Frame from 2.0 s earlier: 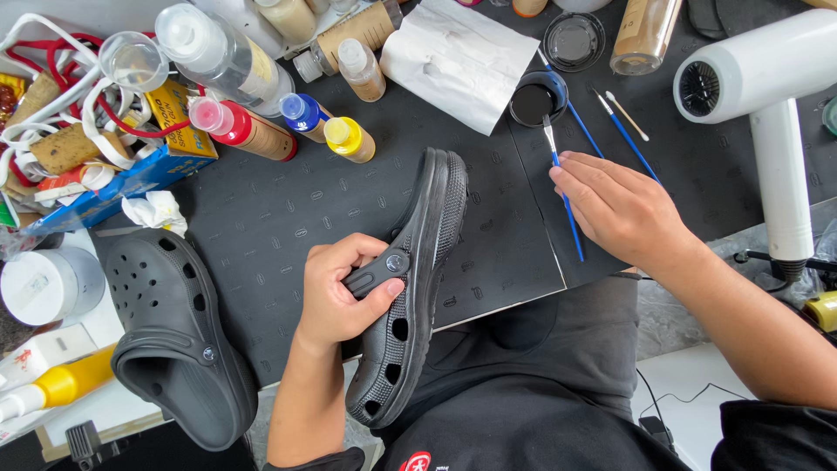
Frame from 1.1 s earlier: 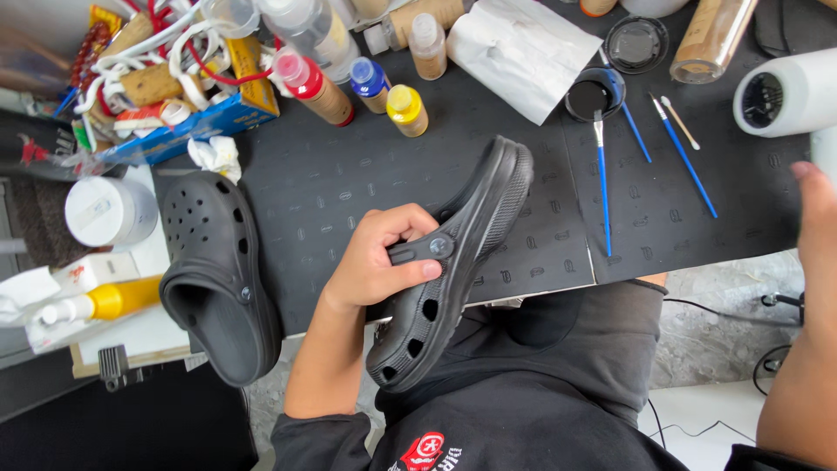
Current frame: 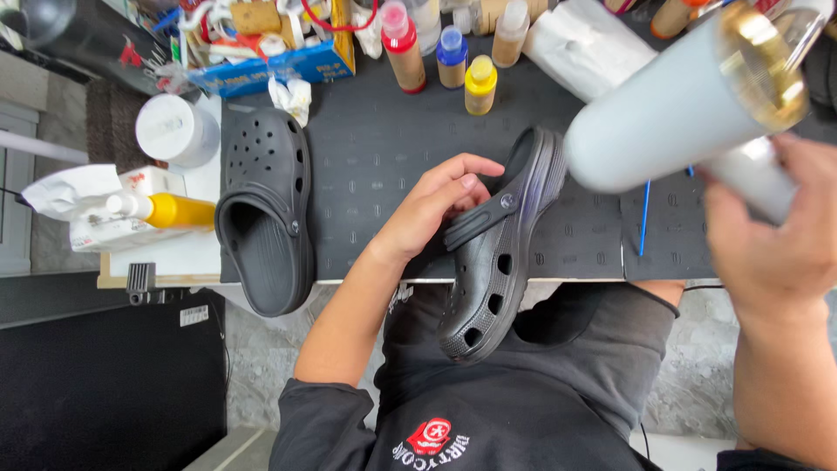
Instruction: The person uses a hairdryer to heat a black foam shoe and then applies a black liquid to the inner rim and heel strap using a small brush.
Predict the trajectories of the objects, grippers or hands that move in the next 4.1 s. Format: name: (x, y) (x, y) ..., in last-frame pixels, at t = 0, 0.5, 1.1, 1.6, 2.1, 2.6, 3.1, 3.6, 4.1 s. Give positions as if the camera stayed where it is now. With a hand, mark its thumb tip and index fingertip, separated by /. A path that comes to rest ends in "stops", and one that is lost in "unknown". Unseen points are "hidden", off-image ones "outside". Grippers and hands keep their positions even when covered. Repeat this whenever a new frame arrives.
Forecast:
black foam clog: (502, 246) (496, 239) (494, 244) (486, 243) (486, 243) (490, 240) (491, 237) stops
white hairdryer with gold rim: (687, 107) (674, 120) (673, 104) (655, 151) (657, 146) (658, 137) (637, 153) (705, 108) (753, 129)
left hand: (473, 180)/(498, 176) (498, 213)/(494, 207) (485, 213)/(487, 211) (483, 210)/(488, 209) (476, 221)/(491, 208) (480, 217)/(484, 212) stops
right hand: (725, 184)/(767, 165) (721, 165)/(763, 157) (712, 138)/(751, 127) (706, 162)/(736, 153) (710, 156)/(747, 146) (707, 160)/(748, 147) (693, 161)/(731, 146) (706, 157)/(757, 112) (732, 174)/(790, 114)

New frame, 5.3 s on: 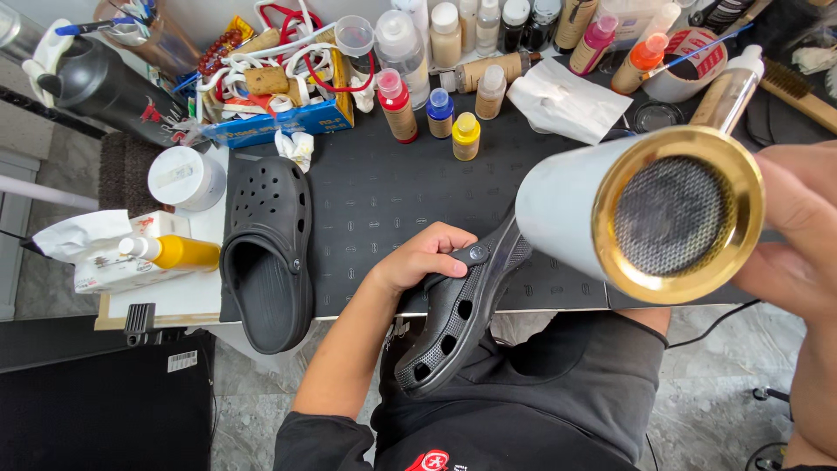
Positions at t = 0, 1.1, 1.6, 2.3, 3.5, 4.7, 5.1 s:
black foam clog: (464, 298) (463, 296) (463, 296) (472, 289) (473, 296) (488, 305) (503, 241)
white hairdryer with gold rim: (637, 212) (594, 235) (596, 231) (651, 184) (640, 153) (693, 125) (793, 138)
left hand: (461, 273)/(479, 269) (463, 271)/(478, 268) (463, 271)/(475, 271) (464, 269)/(475, 266) (445, 285)/(455, 276) (447, 341)/(438, 310) (480, 315)/(480, 300)
right hand: (684, 247)/(712, 166) (668, 227)/(663, 191) (674, 239)/(665, 197) (703, 213)/(726, 172) (679, 201)/(709, 152) (702, 179)/(751, 140) (777, 211)/(823, 161)

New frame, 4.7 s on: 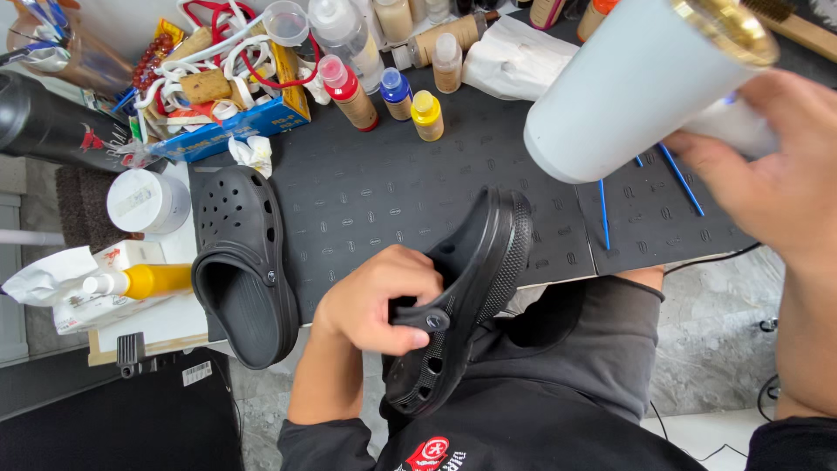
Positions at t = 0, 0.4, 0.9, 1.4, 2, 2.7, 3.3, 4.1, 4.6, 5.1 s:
black foam clog: (458, 298) (459, 234) (466, 241) (480, 226) (475, 232) (477, 233) (474, 235) (473, 223) (471, 217) (465, 233)
white hairdryer with gold rim: (647, 85) (749, 88) (668, 56) (803, 92) (687, 240) (666, 246) (660, 249) (645, 318) (623, 329) (606, 324)
left hand: (419, 341)/(409, 309) (446, 312)/(441, 298) (453, 302)/(451, 294) (438, 284)/(451, 276) (447, 280)/(467, 263) (455, 281)/(463, 271) (451, 284)/(453, 283) (449, 270)/(453, 267) (448, 263)/(457, 260) (447, 268)/(474, 247)
right hand: (663, 141)/(709, 93) (738, 169)/(783, 109) (717, 132)/outside (808, 166)/(820, 139) (671, 276)/(693, 272) (662, 271)/(686, 265) (651, 264)/(679, 260) (635, 307)/(670, 290) (617, 318)/(656, 302) (596, 317)/(632, 303)

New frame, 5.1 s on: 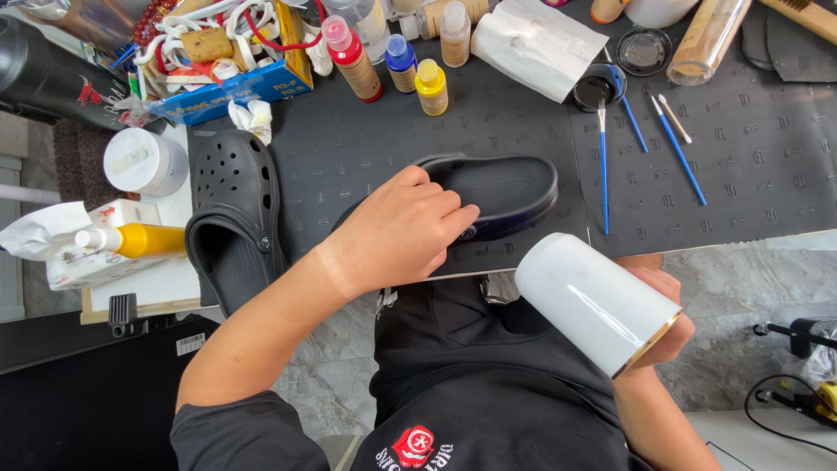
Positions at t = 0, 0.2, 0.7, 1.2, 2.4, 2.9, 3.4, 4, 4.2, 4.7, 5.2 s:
black foam clog: (458, 205) (446, 234) (444, 251) (441, 262) (432, 253) (418, 229) (418, 209) (418, 225) (414, 237) (435, 218) (447, 205)
white hairdryer with gold rim: (599, 304) (614, 281) (602, 290) (606, 289) (640, 289) (629, 285) (618, 285) (610, 286) (658, 260) (783, 114) (714, 113)
left hand: (438, 242)/(466, 220) (444, 250)/(468, 216) (437, 246)/(448, 204) (436, 243)/(442, 213) (437, 237)/(436, 204) (424, 215)/(416, 188) (411, 229)/(417, 201) (414, 229)/(423, 200) (419, 225)/(419, 191) (430, 208)/(427, 178) (432, 220)/(436, 185)
right hand: (589, 297)/(626, 282) (613, 280)/(660, 281) (614, 283)/(665, 291) (622, 284)/(659, 284) (630, 274)/(728, 274) (640, 285)/(688, 285) (620, 282)/(673, 295) (610, 279)/(658, 275) (656, 263)/(684, 253) (792, 174)/(784, 165) (746, 163)/(764, 147)

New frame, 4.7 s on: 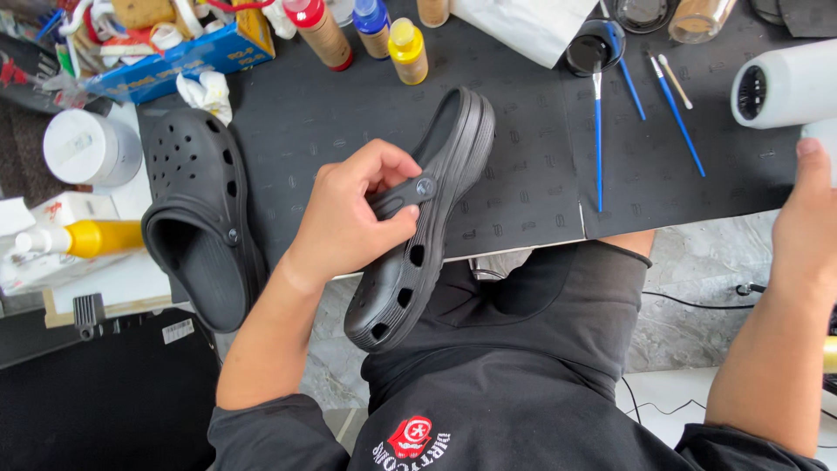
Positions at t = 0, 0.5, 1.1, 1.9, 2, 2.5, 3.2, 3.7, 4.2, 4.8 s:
black foam clog: (421, 220) (434, 206) (458, 172) (429, 207) (431, 205) (435, 202) (450, 199) (453, 202) (448, 198) (446, 201)
white hairdryer with gold rim: (804, 89) (743, 91) stops
left hand: (414, 210)/(410, 176) (417, 223)/(420, 185) (427, 241)/(453, 217) (415, 264)/(426, 253) (414, 265)/(428, 255) (414, 261)/(427, 252) (413, 263)/(409, 266) (415, 264)/(414, 261) (417, 253)/(412, 258) (417, 255)/(416, 258)
right hand: (804, 152)/(794, 140) (760, 145)/(782, 128) (613, 173)/(545, 147) (503, 278)/(484, 238) (503, 278)/(486, 239) (506, 280)/(495, 248) (528, 278)/(499, 245) (537, 268)/(501, 240) (530, 261)/(491, 228) (526, 271)/(491, 205)

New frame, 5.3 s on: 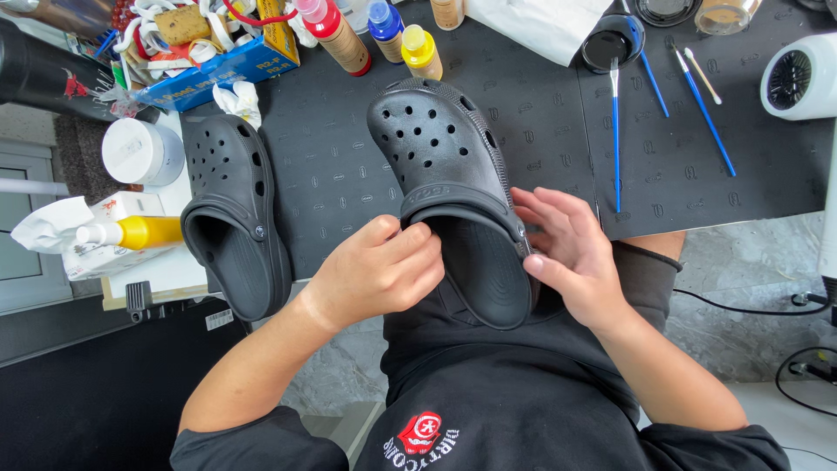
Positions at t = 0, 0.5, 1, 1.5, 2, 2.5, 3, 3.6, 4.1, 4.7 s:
black foam clog: (454, 203) (448, 199) (446, 201) (443, 196) (448, 194) (457, 193) (447, 171) (450, 181) (445, 183) (438, 179)
fine-tipped blue paintbrush: (704, 113) (704, 113) (704, 113) (704, 113) (704, 113) (684, 75) (706, 31) (624, 49) (657, 35) (665, 35)
left hand: (425, 256)/(422, 259) (434, 269)/(453, 254) (454, 225)/(428, 190) (443, 213)/(423, 194) (468, 203)/(440, 185) (477, 203)/(452, 174) (460, 165)/(446, 148) (446, 243)/(446, 187) (463, 237)/(442, 197) (481, 234)/(446, 198)
right hand: (526, 263)/(533, 193) (508, 243)/(515, 204) (502, 236)/(507, 214) (506, 237)/(508, 217) (626, 161)/(625, 144) (635, 136)/(604, 122) (691, 50)/(681, 46) (636, 31)/(632, 45) (614, 39)/(618, 55) (629, 38)/(626, 51)

